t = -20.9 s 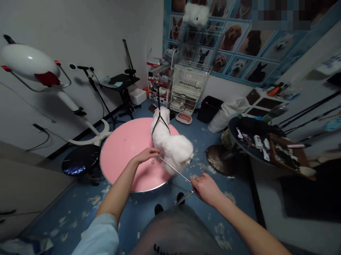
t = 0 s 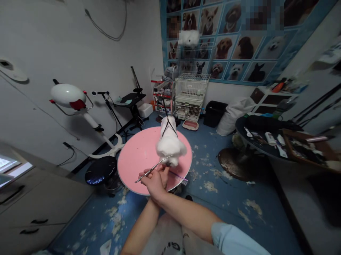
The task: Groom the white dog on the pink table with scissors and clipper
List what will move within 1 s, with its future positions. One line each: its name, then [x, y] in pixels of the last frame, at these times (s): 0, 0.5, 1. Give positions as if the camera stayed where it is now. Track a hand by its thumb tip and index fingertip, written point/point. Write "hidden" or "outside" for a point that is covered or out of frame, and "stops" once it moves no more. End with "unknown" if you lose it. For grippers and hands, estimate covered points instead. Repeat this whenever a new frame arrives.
silver grooming scissors: [152, 169] [167, 175] [174, 179]
right hand: [141, 174]/[153, 166] [151, 190]/[156, 185] [179, 190]/[177, 188]

